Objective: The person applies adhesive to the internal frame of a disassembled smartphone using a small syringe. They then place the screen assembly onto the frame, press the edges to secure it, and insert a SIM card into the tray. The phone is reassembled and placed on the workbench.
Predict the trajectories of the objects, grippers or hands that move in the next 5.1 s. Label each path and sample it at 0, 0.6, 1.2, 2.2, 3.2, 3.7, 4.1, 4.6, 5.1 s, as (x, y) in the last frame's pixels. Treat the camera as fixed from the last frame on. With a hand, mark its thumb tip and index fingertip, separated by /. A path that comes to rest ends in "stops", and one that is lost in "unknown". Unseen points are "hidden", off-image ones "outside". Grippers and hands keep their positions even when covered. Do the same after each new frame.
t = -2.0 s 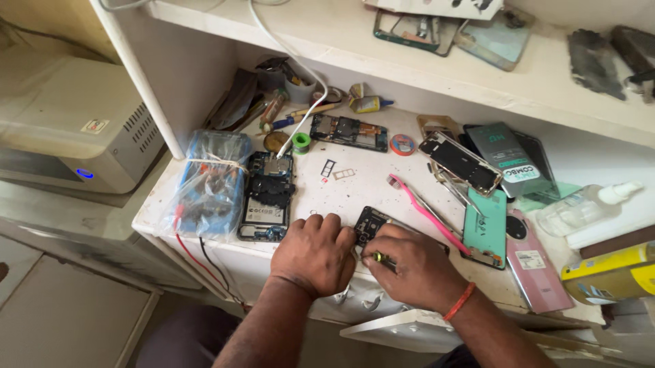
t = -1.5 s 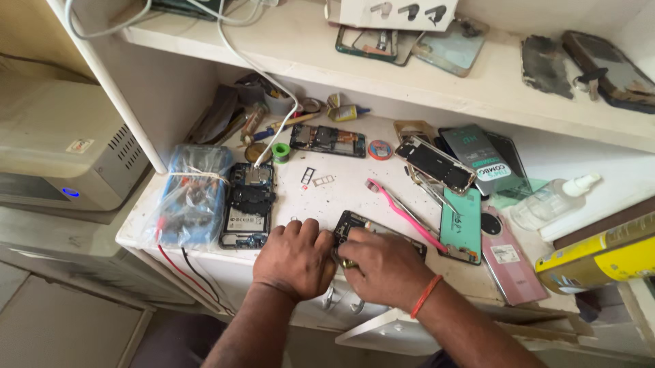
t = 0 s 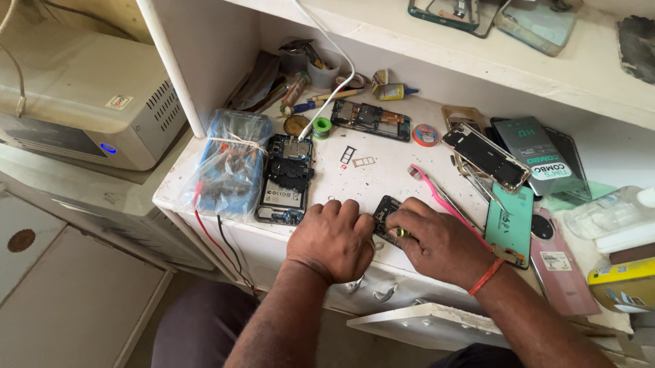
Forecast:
yellow-green precision screwdriver: (396, 233) (391, 234) (384, 243) (381, 246) (424, 220) (407, 226) (416, 223) stops
right hand: (399, 241)/(393, 231) (403, 239)/(386, 227) (385, 249)/(379, 236) (389, 246)/(380, 243) (420, 227)/(418, 214) (403, 232)/(403, 223) (409, 229)/(408, 220) (404, 225)/(406, 221) (404, 227)/(405, 222)

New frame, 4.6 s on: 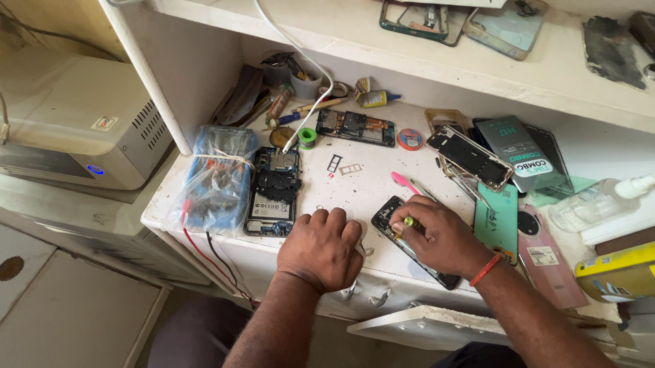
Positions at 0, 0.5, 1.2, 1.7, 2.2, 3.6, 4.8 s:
yellow-green precision screwdriver: (407, 222) (408, 223) (404, 222) (395, 224) (396, 226) (433, 204) (421, 207)
right hand: (395, 229)/(396, 224) (395, 231)/(396, 226) (392, 230)/(392, 224) (390, 231)/(387, 221) (387, 233)/(383, 225) (433, 196)/(455, 169) (419, 202)/(435, 183)

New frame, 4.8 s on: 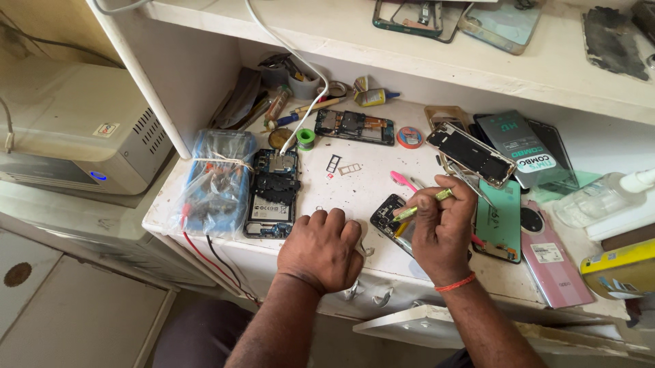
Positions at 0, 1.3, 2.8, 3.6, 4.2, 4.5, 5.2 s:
yellow-green precision screwdriver: (422, 205) (402, 203) (393, 204) (393, 205) (397, 203) stops
right hand: (420, 200)/(436, 181) (387, 213)/(395, 175) (385, 213)/(384, 173) (389, 212)/(383, 178) (381, 216)/(390, 180) (381, 218)/(391, 181) (387, 211)/(397, 178)

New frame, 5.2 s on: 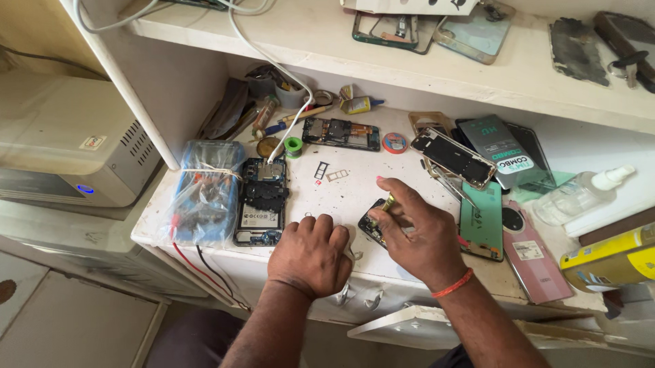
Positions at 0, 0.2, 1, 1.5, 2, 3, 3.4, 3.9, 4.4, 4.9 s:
yellow-green precision screwdriver: (387, 204) (413, 206) (436, 215) stops
opened black smartphone with green battery sticker: (400, 242) (400, 242) (400, 242) (406, 245) (416, 222) (397, 231) (400, 244) stops
right hand: (375, 215)/(382, 183) (406, 208)/(418, 180) (447, 225)/(446, 213) (412, 289)/(417, 246) (452, 227)/(440, 224) (419, 258)/(421, 237) (409, 276)/(414, 250) (408, 279)/(410, 251) (466, 197)/(473, 180) (492, 181)/(496, 183)

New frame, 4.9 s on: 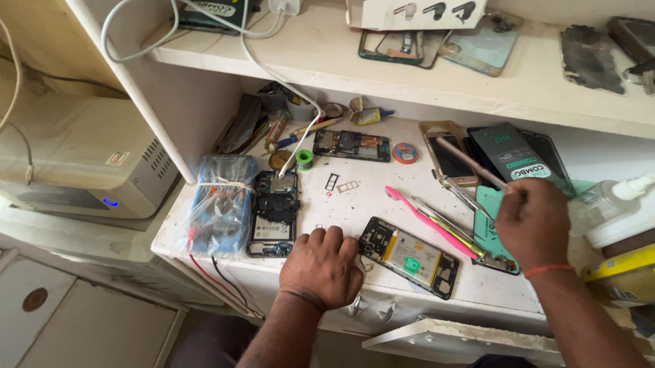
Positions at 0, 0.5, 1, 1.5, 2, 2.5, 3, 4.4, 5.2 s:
rose-gold phone back cover with black inner lining: (475, 166) (442, 204) (430, 220) (392, 237) (391, 238) (398, 248) (408, 235) (404, 244) (404, 243)
left hand: (353, 269)/(344, 251) (356, 269)/(347, 252) (355, 269)/(346, 251) (357, 269)/(350, 251) (361, 268)/(346, 260) (356, 264)/(346, 250) (372, 273)/(343, 238) (357, 256)/(344, 249) (358, 257)/(344, 249)
right hand: (507, 190)/(512, 192) (497, 219)/(493, 221) (488, 221)/(478, 218) (434, 280)/(438, 250) (445, 275)/(447, 261) (449, 282)/(450, 267) (452, 281)/(451, 270) (430, 280)/(424, 265) (447, 251)/(441, 235)

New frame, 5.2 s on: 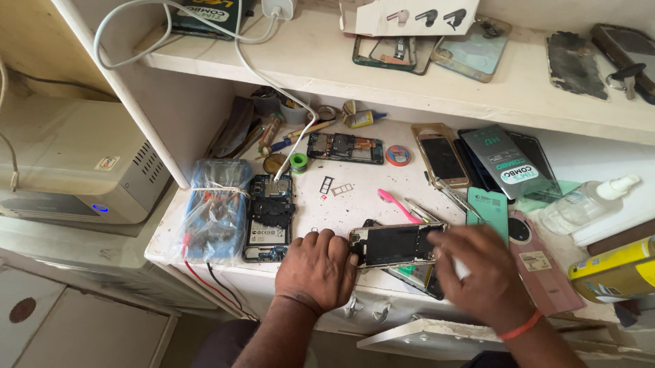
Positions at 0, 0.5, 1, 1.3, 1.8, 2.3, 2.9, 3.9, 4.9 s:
rose-gold phone back cover with black inner lining: (399, 245) (402, 247) (403, 248) (404, 248) (404, 250) (402, 254) stops
right hand: (441, 251)/(435, 236) (438, 188)/(432, 183) (440, 196)/(436, 190) (428, 196)/(430, 195) (454, 175)/(457, 175) (424, 282)/(419, 274) (421, 282)/(415, 275) (414, 294)/(412, 282) (432, 291)/(431, 272)

